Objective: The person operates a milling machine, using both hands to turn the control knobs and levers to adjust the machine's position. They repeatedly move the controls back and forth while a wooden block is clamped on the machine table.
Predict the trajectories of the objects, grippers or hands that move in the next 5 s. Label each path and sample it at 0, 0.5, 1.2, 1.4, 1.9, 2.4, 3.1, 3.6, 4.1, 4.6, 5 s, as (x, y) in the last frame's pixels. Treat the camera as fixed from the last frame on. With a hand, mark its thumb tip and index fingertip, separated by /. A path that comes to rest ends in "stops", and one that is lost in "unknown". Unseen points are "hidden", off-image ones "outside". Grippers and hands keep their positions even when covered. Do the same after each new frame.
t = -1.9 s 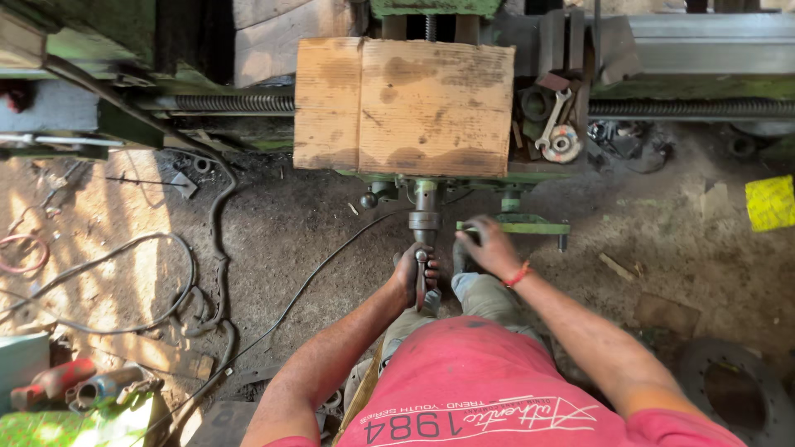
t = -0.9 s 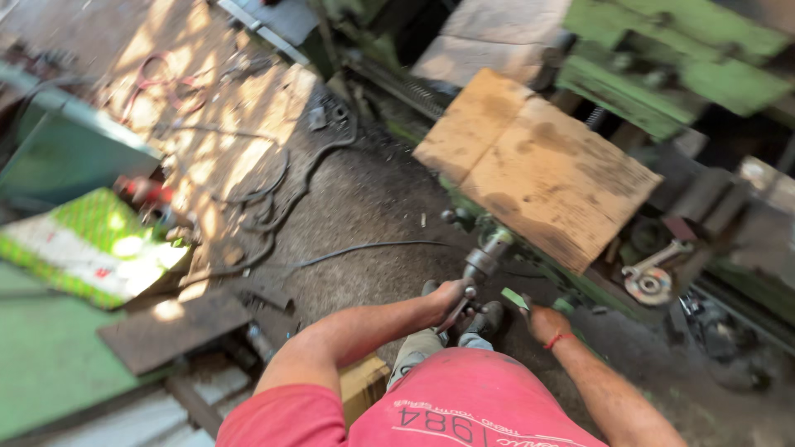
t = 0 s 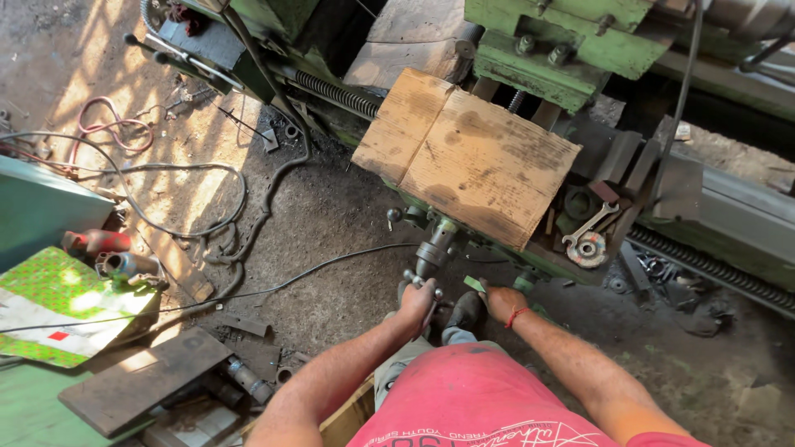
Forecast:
green handwheel: (509, 303) (515, 300) (512, 299) (512, 299) (510, 299) (511, 300) (512, 302) (529, 308) (532, 314) stops
left hand: (434, 280)/(436, 288) (442, 282)/(445, 297) (453, 285)/(442, 297) (458, 287)/(447, 296) (459, 288)/(445, 290) (454, 282)/(447, 293) (449, 284)/(441, 290) (433, 265)/(439, 280) (446, 285)/(437, 285) (452, 282)/(437, 276) (452, 279)/(433, 270)

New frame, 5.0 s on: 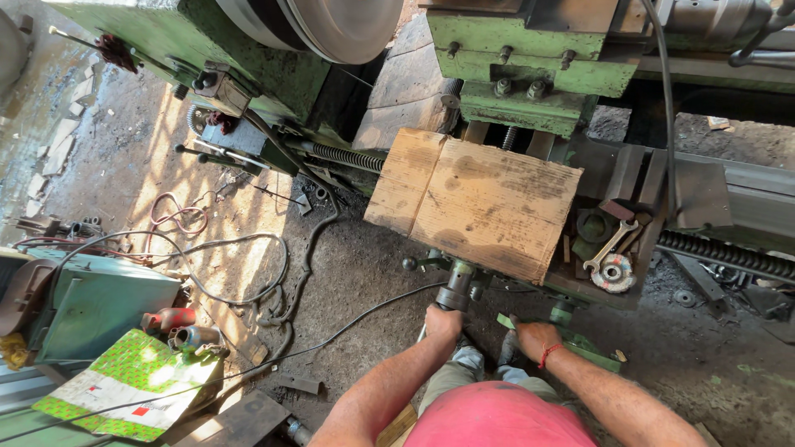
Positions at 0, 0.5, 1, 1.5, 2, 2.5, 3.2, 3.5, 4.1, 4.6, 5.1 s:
steel ball crank handle: (445, 319) (446, 321) (445, 334) (437, 330) (438, 329) (442, 338) (442, 338) (442, 338) (441, 337) (442, 331) (430, 330)
stained cardboard sheet: (473, 204) (473, 204) (473, 204) (473, 204) (473, 204) (462, 203) (465, 192) (469, 182) (462, 192) stops
left hand: (464, 316)/(444, 310) (466, 319)/(444, 307) (448, 329)/(447, 322) (436, 324)/(416, 314) (433, 329)/(409, 314) (451, 272)/(419, 236) (471, 260)/(452, 230) (478, 242)/(460, 219) (429, 326)/(424, 323) (437, 326)/(422, 338) (425, 306)/(441, 332)
right hand: (512, 331)/(509, 312) (518, 329)/(509, 312) (511, 331)/(518, 327) (508, 323)/(506, 315) (506, 328)/(509, 325) (507, 337)/(507, 322) (506, 338)/(506, 321) (507, 338)/(507, 323) (508, 339)/(510, 322) (508, 333)/(511, 317) (509, 328)/(511, 312)

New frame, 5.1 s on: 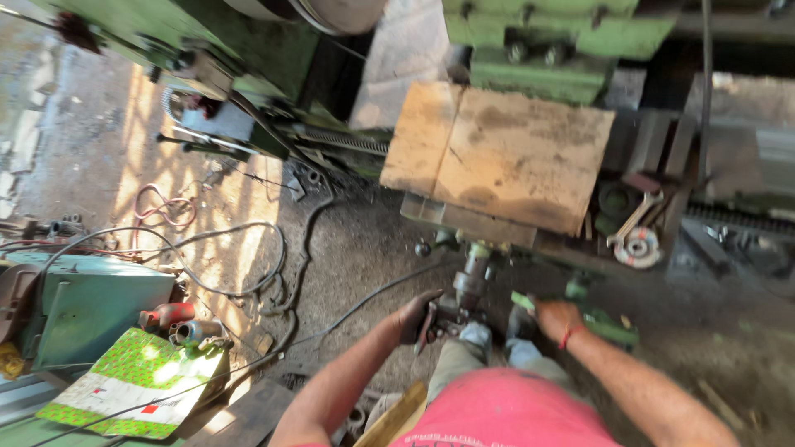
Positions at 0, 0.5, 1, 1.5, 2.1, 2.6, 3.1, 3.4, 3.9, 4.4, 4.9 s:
steel ball crank handle: (447, 317) (446, 323) (450, 333) (458, 328) (458, 320) (458, 317) (458, 319) (460, 320) (459, 322) (459, 323) (454, 313)
green handwheel: (574, 320) (561, 323) (559, 321) (563, 330) (563, 325) (560, 322) (559, 321) (558, 321) (557, 321) (563, 327) (564, 328)
left hand: (441, 292)/(459, 318) (454, 319)/(450, 322) (457, 320)/(458, 322) (460, 320)/(463, 322) (471, 315)/(475, 321) (485, 316)/(490, 338) (495, 318)/(489, 331) (493, 316)/(487, 330) (481, 311)/(472, 323) (456, 309)/(462, 318) (476, 314)/(462, 312)

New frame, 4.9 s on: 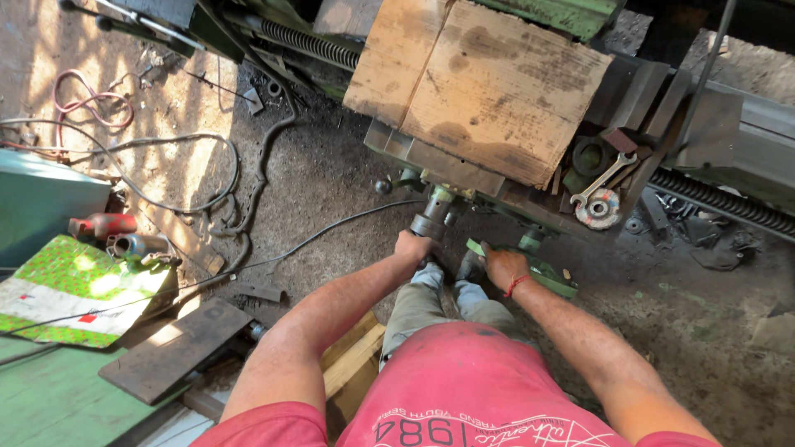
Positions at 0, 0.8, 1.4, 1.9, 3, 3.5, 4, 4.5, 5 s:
steel ball crank handle: (416, 246) (413, 245) (415, 255) (472, 242) (443, 258) (443, 256) (434, 257) stops
green handwheel: (522, 268) (519, 266) (508, 274) (519, 290) (541, 266) stops
left hand: (439, 249)/(425, 245) (437, 240)/(419, 235) (417, 250)/(411, 252) (462, 236)/(457, 234) (435, 251)/(414, 259) (436, 249)/(408, 249) (432, 249)/(409, 256) (429, 255)/(408, 261) (426, 242)/(441, 267)
right hand: (482, 260)/(484, 244) (482, 258)/(484, 242) (485, 262)/(485, 249) (510, 274)/(520, 258) (501, 257)/(511, 250) (501, 257)/(512, 250) (498, 257)/(508, 254) (477, 250)/(457, 252) (463, 245)/(465, 243)

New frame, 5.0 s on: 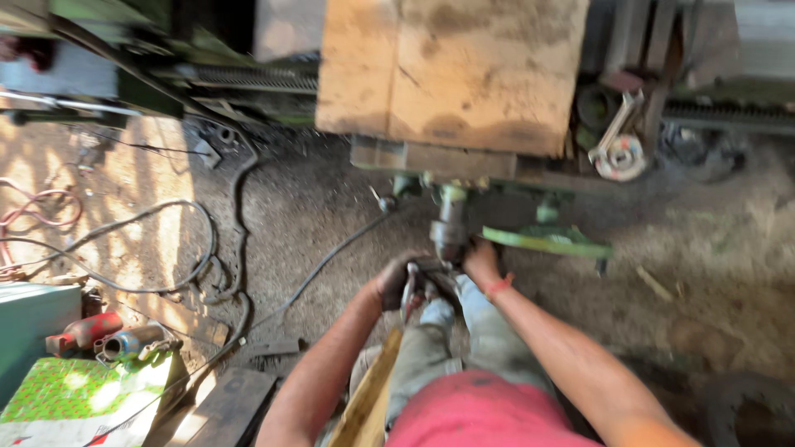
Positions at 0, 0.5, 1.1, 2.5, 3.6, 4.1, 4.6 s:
green handwheel: (547, 242) (551, 247) (549, 244) (553, 238) (547, 241) (544, 239) (558, 258)
left hand: (423, 252)/(444, 273) (433, 262)/(433, 270) (448, 264)/(449, 272) (432, 262)/(437, 271) (431, 265)/(444, 275) (431, 261)/(441, 271) (445, 266)/(448, 274)
right hand: (461, 241)/(462, 238) (511, 248)/(528, 239) (509, 245)/(523, 237) (499, 241)/(515, 234) (495, 244)/(510, 237) (494, 237)/(509, 231) (507, 254)/(522, 244)

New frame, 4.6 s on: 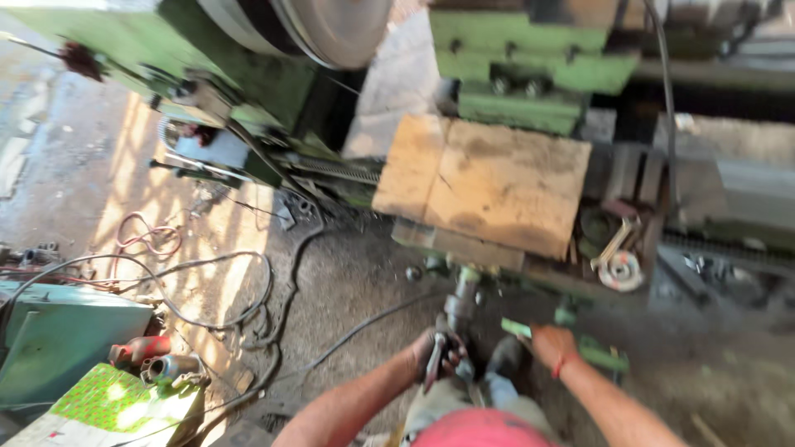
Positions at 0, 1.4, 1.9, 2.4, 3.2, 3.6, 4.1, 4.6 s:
steel ball crank handle: (445, 341) (461, 353) (449, 350) (442, 356) (454, 366) (450, 367) (436, 351) (444, 348)
green handwheel: (564, 346) (543, 363) (536, 358) (539, 359) (547, 360) (559, 360) (548, 350) (557, 361)
left hand: (457, 336)/(460, 345) (482, 352)/(483, 365) (485, 359)/(480, 363) (482, 361)/(468, 359) (476, 360)/(467, 370) (444, 351)/(452, 346) (453, 341)/(449, 343) (466, 346)/(454, 348)
right hand: (518, 338)/(533, 333) (520, 361)/(543, 357) (514, 359)/(540, 355) (504, 356)/(524, 351) (509, 355)/(527, 351) (515, 355)/(532, 349) (502, 345)/(517, 341) (514, 349)/(522, 353)

